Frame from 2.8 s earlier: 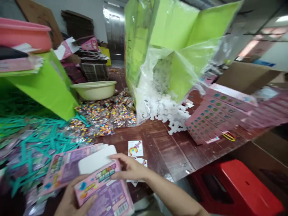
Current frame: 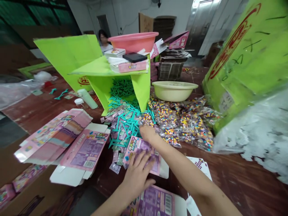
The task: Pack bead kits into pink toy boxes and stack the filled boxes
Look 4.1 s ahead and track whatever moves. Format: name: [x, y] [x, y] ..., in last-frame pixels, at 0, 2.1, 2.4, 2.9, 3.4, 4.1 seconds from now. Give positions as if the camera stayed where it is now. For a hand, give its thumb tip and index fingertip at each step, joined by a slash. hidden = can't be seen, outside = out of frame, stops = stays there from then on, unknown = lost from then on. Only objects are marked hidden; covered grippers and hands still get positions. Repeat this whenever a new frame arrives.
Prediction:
pink toy box: [153, 203] [146, 195] [164, 204] [163, 203] [165, 205] [160, 198]
pink toy box: [146, 157] [100, 141] stops
teal plastic tool: hidden [213, 191] [209, 187] [212, 188] [215, 192] [248, 186]
white pattern card: hidden [205, 203] [205, 203] [208, 211] outside [217, 180]
left hand: [154, 178]/[154, 160] [142, 193]/[136, 171] [159, 200]/[148, 177] [156, 199]/[145, 176] [159, 201]/[147, 177] [152, 196]/[145, 175]
right hand: [139, 130]/[139, 129] [213, 206]/[214, 189] [213, 205]/[210, 185] [214, 204]/[212, 188] [215, 205]/[217, 201] [237, 186]/[226, 183]

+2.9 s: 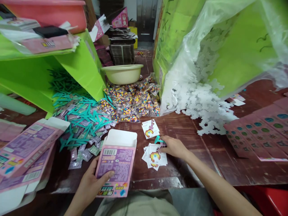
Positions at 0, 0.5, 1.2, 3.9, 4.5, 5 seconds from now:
pink toy box: [115, 167] [115, 167] [115, 165] [19, 181] [56, 191] [96, 174]
teal plastic tool: [159, 140] [159, 142] [169, 128] hidden hidden hidden
teal plastic tool: hidden hidden hidden [102, 147] [103, 146] [82, 148]
white pattern card: [157, 156] [157, 159] [154, 133] hidden hidden hidden
bag of colored beads: hidden hidden hidden [160, 127] [115, 159] [97, 146]
left hand: [113, 168]/[106, 157] [113, 168]/[107, 157] [111, 168]/[106, 156] [27, 189]/[18, 192] [52, 207]/[48, 201] [93, 176]/[95, 164]
right hand: [160, 149]/[159, 141] [159, 149]/[161, 147] [163, 131]/[160, 132] [163, 125]/[162, 116] [114, 149]/[111, 143] [97, 152]/[93, 143]

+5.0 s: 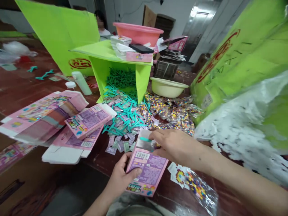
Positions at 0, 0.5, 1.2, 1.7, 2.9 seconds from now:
pink toy box: [146, 168] [156, 172] [130, 145] [145, 158] [163, 196]
teal plastic tool: [146, 140] [159, 149] hidden hidden hidden
bag of colored beads: [156, 144] [177, 152] hidden hidden hidden
left hand: [141, 168]/[137, 157] [151, 173]/[145, 160] [132, 157]/[125, 151] [134, 165]/[133, 157] [151, 175]/[151, 169]
right hand: [155, 149]/[152, 140] [177, 147]/[177, 153] [169, 120]/[169, 119] [158, 133]/[158, 133] [177, 182]/[172, 173]

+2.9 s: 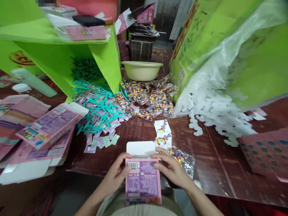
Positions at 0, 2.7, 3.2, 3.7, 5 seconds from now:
pink toy box: [143, 178] hidden hidden [240, 167] [240, 167]
pink toy box: [52, 125] [52, 125] [58, 122] [109, 165] hidden
white pattern card: hidden hidden [162, 133] [162, 133] [153, 131]

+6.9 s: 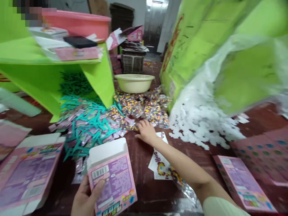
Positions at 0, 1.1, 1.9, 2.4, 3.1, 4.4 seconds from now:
pink toy box: [112, 180] [142, 167] [147, 172] [139, 169] [145, 169] [143, 187]
left hand: [105, 177]/[100, 169] [133, 166]/[124, 159] [142, 172]/[134, 158] [134, 173]/[125, 160] [140, 189]/[128, 171] [131, 179]/[123, 165]
right hand: [134, 133]/[135, 125] [187, 128]/[187, 122] [147, 151]/[146, 153] [147, 163]/[146, 151] [164, 164]/[161, 161] [158, 167]/[153, 157]

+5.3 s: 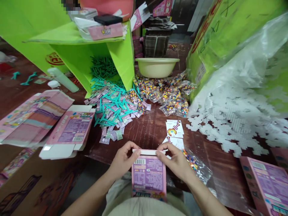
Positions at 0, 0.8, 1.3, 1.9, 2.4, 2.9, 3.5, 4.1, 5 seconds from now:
pink toy box: [148, 174] [229, 178] hidden hidden [251, 162] [251, 162] [251, 162] hidden hidden
pink toy box: [70, 130] hidden hidden [126, 147] [142, 152] [149, 158] [147, 158] [139, 154] [132, 163]
bag of colored beads: hidden hidden hidden [134, 100] [134, 100] [134, 100] [134, 100] [135, 103] [134, 110]
right hand: [157, 151]/[158, 153] [264, 156]/[251, 150] unknown

